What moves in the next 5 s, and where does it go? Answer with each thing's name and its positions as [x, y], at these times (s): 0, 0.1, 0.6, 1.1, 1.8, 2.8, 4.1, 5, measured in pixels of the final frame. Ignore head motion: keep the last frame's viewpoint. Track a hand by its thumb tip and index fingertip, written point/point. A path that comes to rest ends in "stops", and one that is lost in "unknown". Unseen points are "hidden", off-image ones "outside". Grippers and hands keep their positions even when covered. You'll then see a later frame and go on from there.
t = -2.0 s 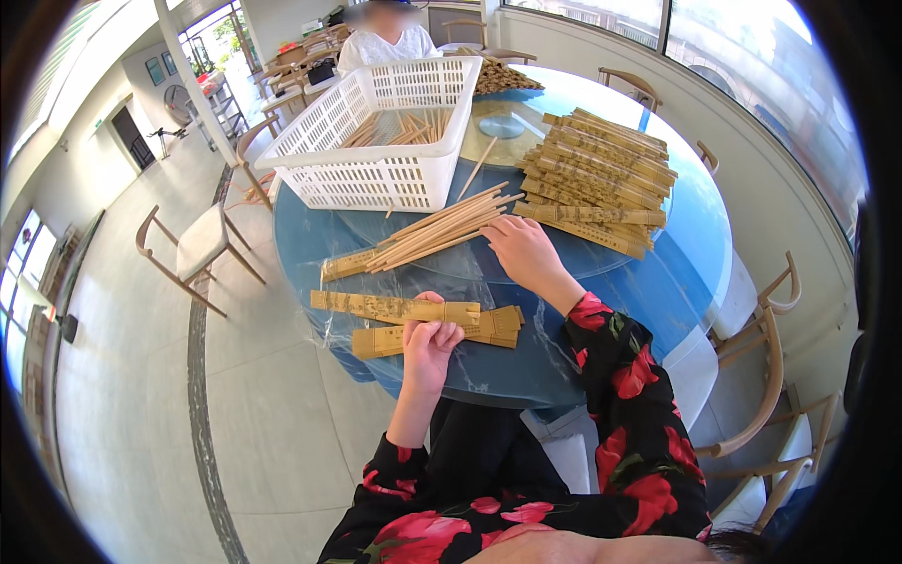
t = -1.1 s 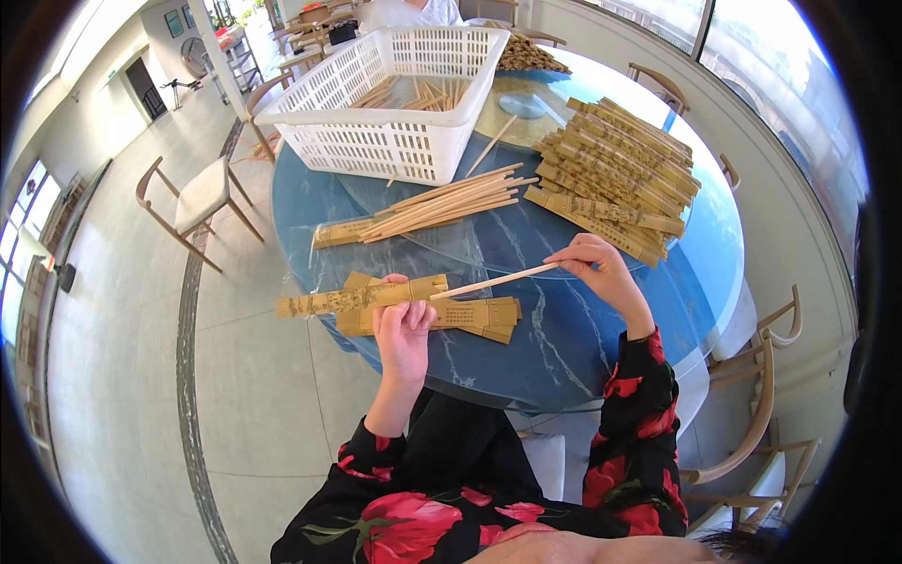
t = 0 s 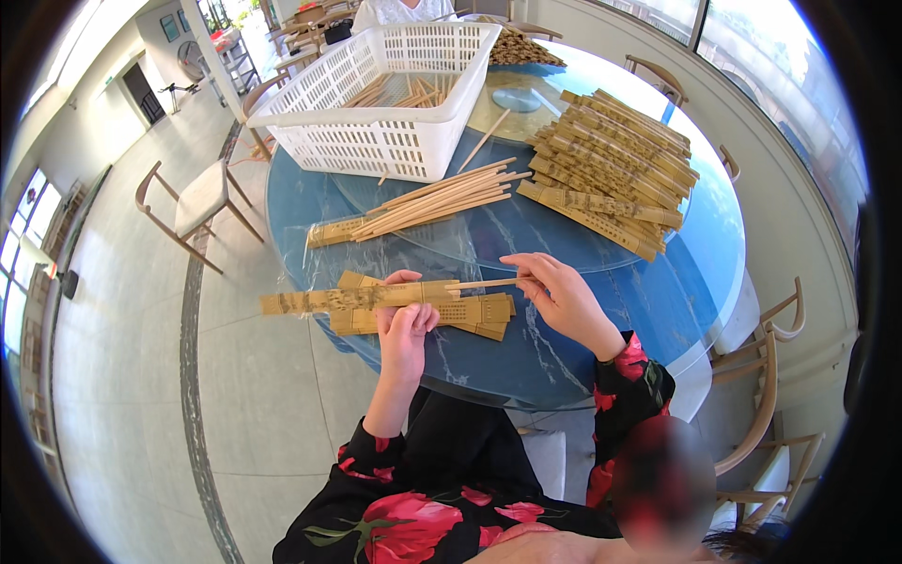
printed tan paper chopstick sleeve: [361, 296] [362, 297] [384, 291] [395, 290] [413, 286] [498, 199] hidden hidden
wooden chopstick: [472, 285] [466, 290] [471, 304] [474, 310] hidden hidden hidden hidden
left hand: [413, 306]/[414, 276] [417, 308]/[418, 277] [429, 312]/[434, 279] [420, 309]/[433, 278] [435, 316]/[450, 287] [454, 308]/[459, 285] [413, 264]/[415, 256] [385, 220]/[383, 218]
right hand: [520, 284]/[506, 263] [508, 293]/[491, 266] [496, 317]/[473, 290] [498, 317]/[470, 299] [479, 335]/[450, 304] [595, 216]/[580, 217] [532, 249]/[523, 243] [529, 251]/[519, 246]

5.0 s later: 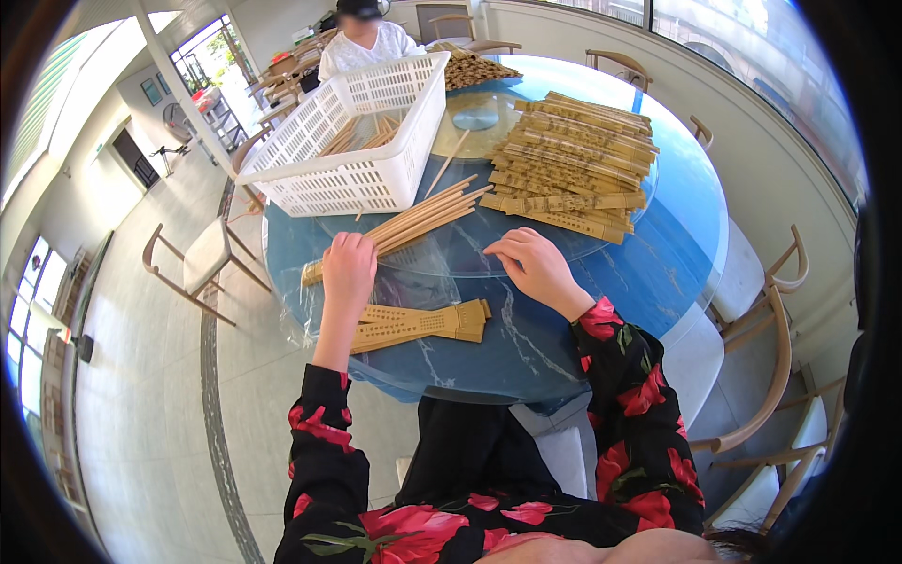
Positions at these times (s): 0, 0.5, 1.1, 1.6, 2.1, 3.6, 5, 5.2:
printed tan paper chopstick sleeve: [414, 326] [414, 326] [408, 326] [413, 317] [415, 299] [424, 348] [382, 320] [382, 320]
wooden chopstick: hidden [488, 252] [571, 236] [501, 273] [463, 288] [453, 295] [482, 307] [485, 303]
left hand: [370, 252]/[368, 250] [421, 301]/[417, 297] [458, 329]/[456, 309] [415, 316]/[413, 308] [373, 306]/[367, 298] [480, 332]/[469, 314] [430, 323]/[423, 307] [428, 324]/[422, 307]
right hand: [501, 257]/[491, 254] [484, 257]/[468, 239] [526, 239]/[519, 248] [492, 287]/[479, 268] [494, 301]/[500, 288] [486, 325]/[485, 330] [523, 298]/[515, 308] [525, 297]/[518, 307]

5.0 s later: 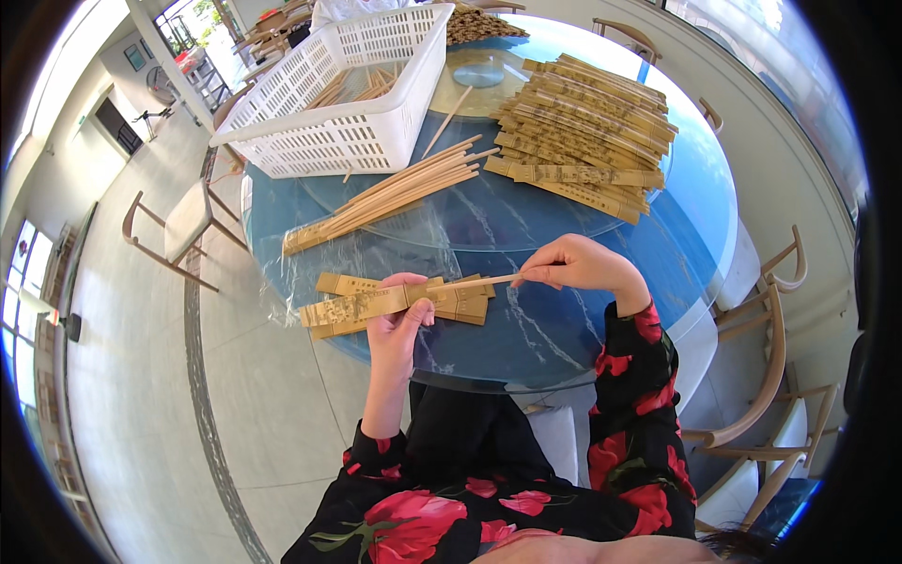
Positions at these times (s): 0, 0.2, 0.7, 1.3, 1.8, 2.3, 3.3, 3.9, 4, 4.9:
printed tan paper chopstick sleeve: [374, 302] [373, 302] [374, 303] [365, 295] [366, 290] [341, 291] [368, 297] [385, 296] [388, 295] [380, 299]
wooden chopstick: [482, 282] [486, 278] [490, 287] [471, 291] [450, 294] [451, 282] [461, 283] [471, 292] [471, 293] hidden
left hand: [425, 299]/[417, 280] [422, 300]/[416, 280] [422, 301]/[419, 282] [417, 301]/[414, 272] [432, 304]/[423, 267] [401, 298]/[397, 266] [383, 285]/[394, 279] [411, 290]/[416, 283] stops
right hand: [527, 275]/[517, 284] [530, 273]/[521, 283] [530, 282]/[522, 297] [502, 290]/[497, 298] [472, 293]/[469, 295] [482, 278]/[494, 280] [491, 264]/[462, 273] [484, 283]/[453, 283] [483, 284]/[454, 284] [427, 186]/[426, 184]

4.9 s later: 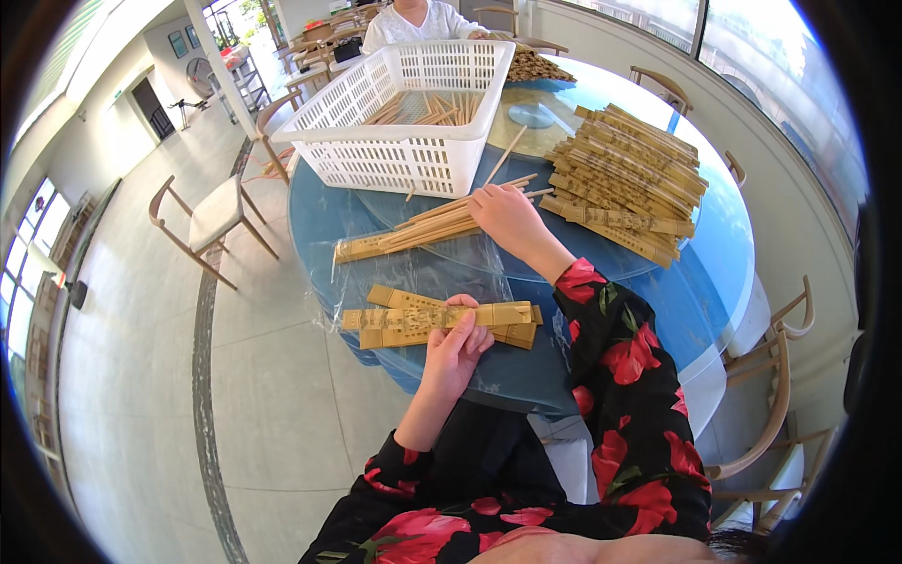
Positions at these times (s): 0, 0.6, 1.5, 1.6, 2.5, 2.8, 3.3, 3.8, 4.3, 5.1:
printed tan paper chopstick sleeve: [437, 316] [438, 315] [414, 327] [414, 327] [416, 324] [421, 321] [396, 323] [376, 321] [382, 313] [475, 265]
wooden chopstick: hidden hidden [572, 266] [570, 269] [570, 282] [548, 310] [538, 288] [508, 299] [508, 285] [566, 242]
left hand: [470, 311]/[475, 303] [466, 307]/[469, 301] [431, 313]/[436, 304] [433, 313]/[437, 303] [446, 313]/[450, 302] [473, 317]/[474, 306] [426, 311]/[435, 303] [412, 311]/[419, 303] [421, 297]/[433, 285] [395, 282]/[415, 273]
right hand: [487, 215]/[486, 212] [507, 211]/[500, 198] [582, 266]/[580, 260] [580, 268]/[577, 262] [566, 288]/[559, 281] [530, 321]/[523, 302] [564, 285]/[559, 275] [546, 292]/[544, 289] [548, 277]/[546, 278] [589, 228]/[570, 234]

